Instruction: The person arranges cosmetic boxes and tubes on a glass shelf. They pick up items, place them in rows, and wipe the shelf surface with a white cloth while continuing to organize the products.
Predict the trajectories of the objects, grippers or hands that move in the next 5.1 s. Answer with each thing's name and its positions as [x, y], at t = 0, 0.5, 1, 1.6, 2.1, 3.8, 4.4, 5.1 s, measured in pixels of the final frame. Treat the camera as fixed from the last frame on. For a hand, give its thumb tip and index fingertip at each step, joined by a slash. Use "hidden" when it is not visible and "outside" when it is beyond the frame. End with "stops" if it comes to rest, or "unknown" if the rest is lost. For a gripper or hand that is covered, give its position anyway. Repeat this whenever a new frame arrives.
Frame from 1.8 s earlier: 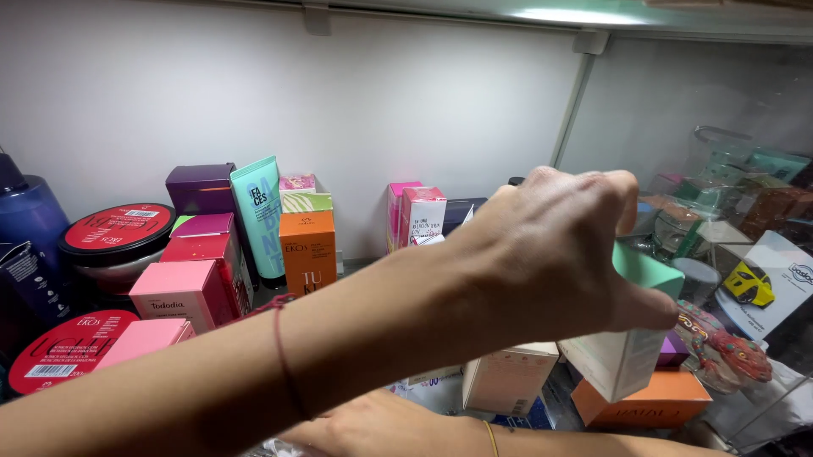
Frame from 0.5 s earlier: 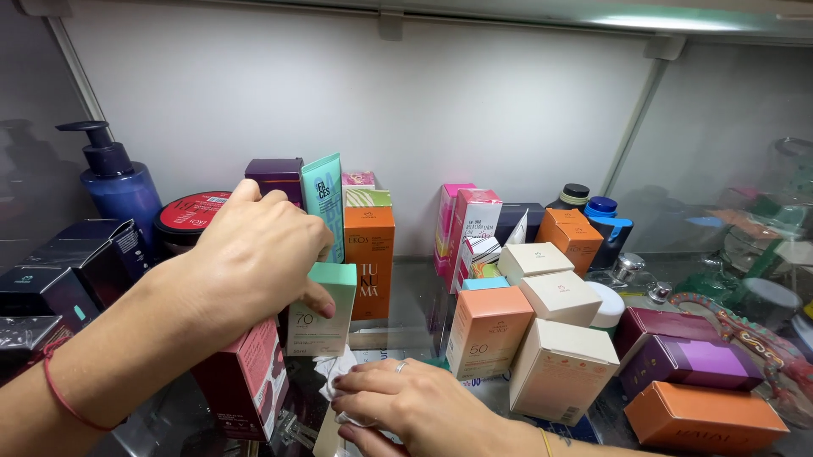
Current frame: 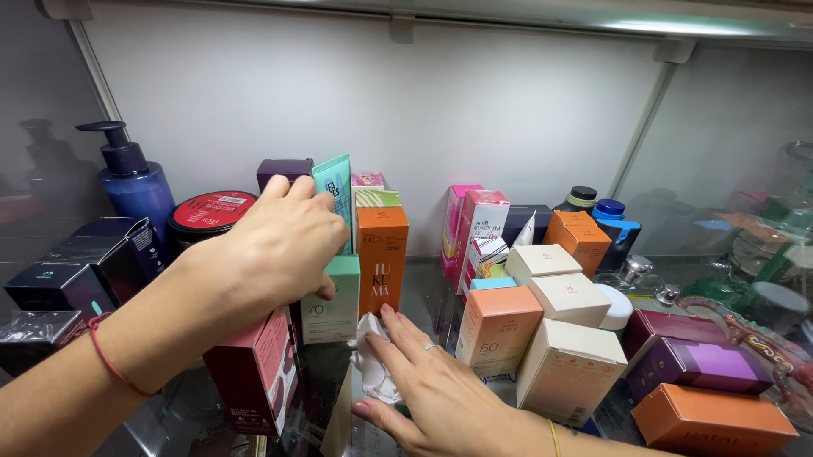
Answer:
mint green SPF 70 box: [330, 302] [332, 287] [337, 262] [358, 242] stops
pink and maroon Tododia box: [254, 368] [254, 368] [254, 368] [254, 368] [242, 363] [229, 291] stops
peach SPF 50 box: [498, 330] [498, 330] [498, 330] [498, 330] [498, 330] [498, 330] [542, 308] [403, 303]
left hand: [331, 302]/[315, 258] [335, 281]/[319, 257] [318, 236]/[334, 230] [287, 328]/[289, 289] [235, 378]/[249, 342] [565, 369]/[559, 361] [594, 348]/[584, 326] [374, 310]/[393, 295]

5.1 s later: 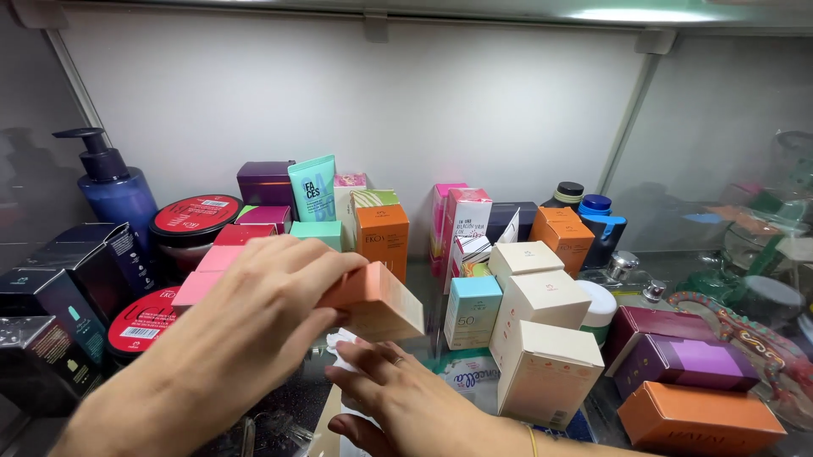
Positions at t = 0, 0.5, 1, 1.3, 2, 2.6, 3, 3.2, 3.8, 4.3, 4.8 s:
white cloth: [343, 355] [342, 342] [342, 344] [345, 349] [336, 364] [328, 377] hidden hidden hidden hidden hidden
peach SPF 50 box: [375, 302] [325, 280] [333, 276] [335, 243] stops
plain cream box: [549, 374] [549, 374] [549, 374] [577, 375] [390, 309] [337, 307] [343, 332] [335, 313] [329, 300] [308, 268] [308, 268]
light blue SPF 50 box: [473, 312] [473, 312] [473, 312] [473, 312] [473, 312] [473, 312] [473, 312] [473, 312] [473, 312] [493, 306] [401, 309]
left hand: [339, 310]/[360, 294] [272, 279]/[301, 268] [295, 262]/[316, 256] [562, 385]/[543, 359] [401, 268]/[383, 257] [346, 345]/[313, 290] [315, 306]/[318, 313] [298, 296]/[288, 302] [294, 271]/[308, 269] [489, 316]/[481, 284] [389, 318]/[402, 294]
right hand: [333, 424]/[330, 372] [337, 423]/[330, 376] [340, 421]/[331, 381] [345, 420]/[357, 403] [341, 421]/[352, 406] [337, 433]/[328, 404] [326, 431]/[349, 424] [326, 428]/[350, 422] [334, 430]/[344, 423] [365, 429]/[370, 423] [331, 442]/[331, 430]

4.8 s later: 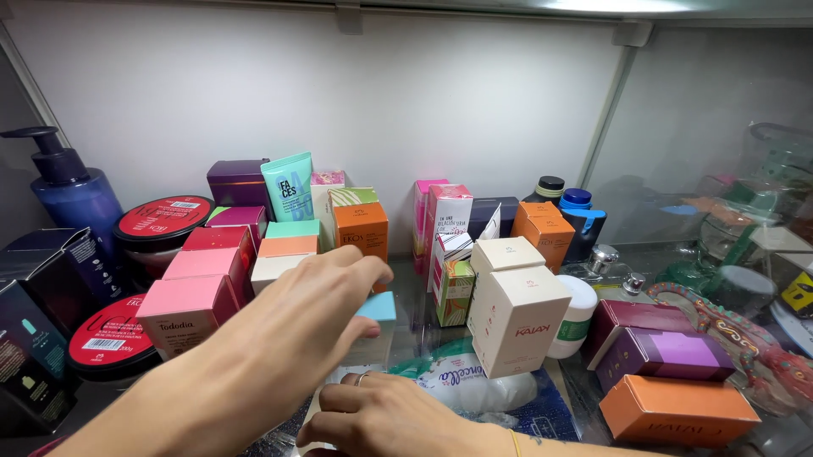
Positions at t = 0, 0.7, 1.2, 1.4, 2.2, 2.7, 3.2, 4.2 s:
white cloth: hidden hidden hidden [298, 436] [417, 426] [415, 429] [346, 423] [400, 313]
orange Tukumã box: [362, 237] [362, 237] [362, 237] [362, 237] [341, 262] stops
light blue SPF 50 box: [373, 315] [266, 311] [256, 305] [261, 325] stops
left hand: [365, 323]/[379, 298] [316, 359]/[327, 316] [298, 357]/[303, 353] [309, 355]/[292, 359] [406, 436]/[382, 443] [403, 439]/[376, 443] [304, 422]/[334, 346] [320, 401]/[354, 323]
right hand: [306, 455]/[307, 442] [314, 446]/[307, 439] [315, 441]/[302, 441] [355, 335]/[337, 322] [336, 296]/[354, 235] [339, 298]/[357, 243] [368, 408]/[355, 374] [368, 425]/[388, 345]

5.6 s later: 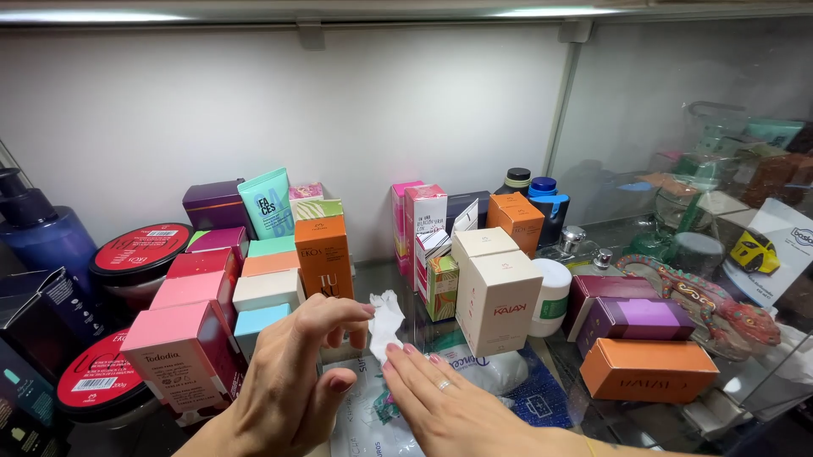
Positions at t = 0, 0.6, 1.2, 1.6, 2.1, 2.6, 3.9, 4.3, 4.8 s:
white cloth: [385, 328] [411, 381] [450, 392] [445, 391] [440, 387] [443, 382] [446, 394] stops
tall pink and white lettered box: [426, 216] [426, 216] [417, 230] [409, 225] [368, 229] [364, 188] stops
tall magenta Tododia box: [400, 223] [400, 223] [400, 223] [400, 223] [400, 223] [400, 223] [376, 234] [382, 251] [380, 249]
red box with striped top: [429, 254] [429, 254] [429, 254] [429, 254] [429, 254] [429, 254] [429, 254] [429, 254] [432, 271]
left hand: [344, 373]/[362, 317] [392, 384]/[401, 357] [419, 422]/[425, 408] [416, 423]/[418, 406] [422, 417]/[427, 408] [418, 407]/[423, 400] [391, 296]/[380, 288] [372, 236]/[371, 206] [363, 245]/[366, 215]
right hand: [394, 445]/[382, 371] outside/[433, 437] [420, 198]/[421, 198] [417, 218]/[403, 199] [369, 213]/[365, 191] [387, 198]/[388, 171] [381, 207]/[353, 187] [422, 221]/[424, 211] [435, 250]/[424, 225]

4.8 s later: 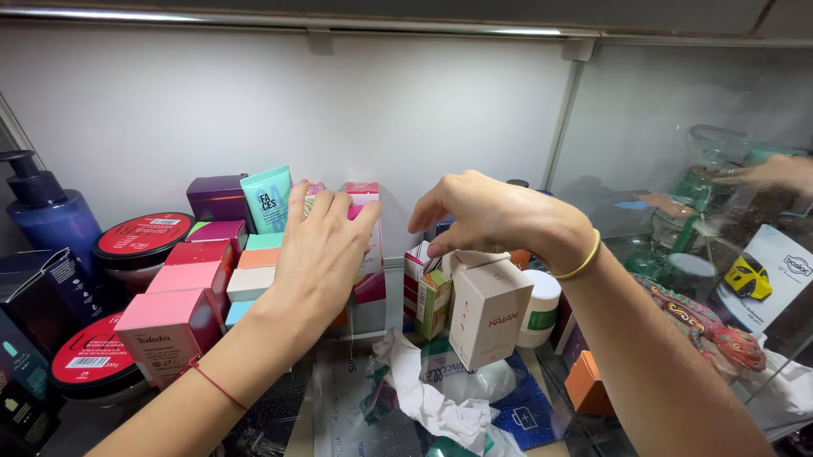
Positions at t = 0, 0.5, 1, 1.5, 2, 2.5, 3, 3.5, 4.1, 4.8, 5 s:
white cloth: [429, 400] [429, 400] [429, 400] [429, 400] [429, 400] [429, 400] [429, 400] [390, 357] [411, 329] [370, 351] [384, 332]
tall magenta Tododia box: [370, 251] [364, 252] [352, 226] stops
red box with striped top: [418, 275] [414, 275] [385, 275] [358, 280] [357, 255] stops
small green patterned box: [432, 305] [432, 305] [432, 305] [432, 305] [431, 303] [389, 295] [362, 313] stops
left hand: [358, 247]/[363, 218] [358, 243]/[359, 212] [345, 233]/[346, 221] [342, 237]/[340, 228] [373, 318]/[439, 278] [393, 293]/[406, 262] [352, 300]/[374, 288] [334, 296]/[368, 301] [338, 295]/[360, 297] [342, 294]/[363, 299] [398, 311]/[359, 315]
right hand: [425, 256]/[417, 231] [435, 268]/[407, 252] [393, 259]/[375, 243] [372, 262]/[362, 261] [436, 184]/[432, 191] [426, 196]/[417, 201] [397, 254]/[398, 255] [389, 439]/[373, 389] [435, 400]/[405, 381] [437, 360]/[415, 362] [455, 334]/[423, 336]

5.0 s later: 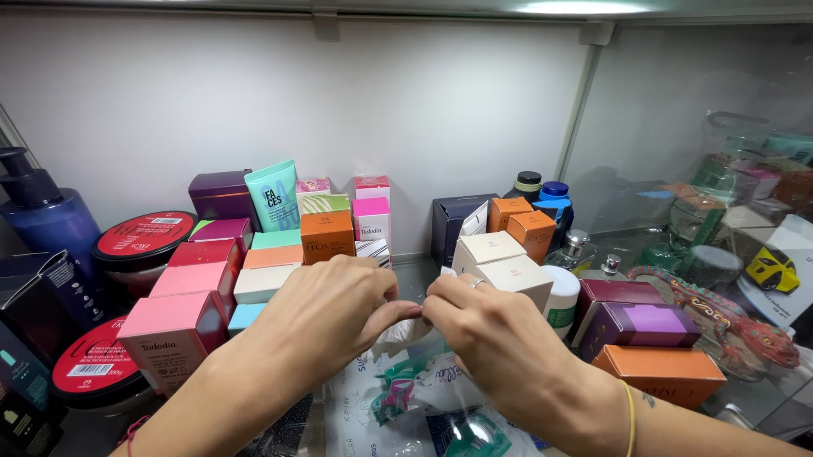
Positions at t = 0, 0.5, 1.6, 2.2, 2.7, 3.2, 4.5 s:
white cloth: [404, 330] [415, 270] [424, 284] [415, 312] [364, 372] [430, 400] [443, 419]
cream Kaiak box: [517, 284] [517, 284] [517, 284] [517, 284] [517, 284] [517, 284] [509, 312]
left hand: [419, 309]/[377, 313] [408, 323]/[411, 350] [365, 253]/[382, 233] [371, 259]/[390, 236] [379, 265]/[398, 242] [397, 277]/[416, 260] [430, 411]/[406, 400]
right hand: [479, 332]/[446, 334] [402, 315]/[405, 295] [426, 337]/[432, 348] [437, 363]/[409, 322] [377, 435]/[361, 397] outside/[439, 431] [532, 322]/[476, 272]

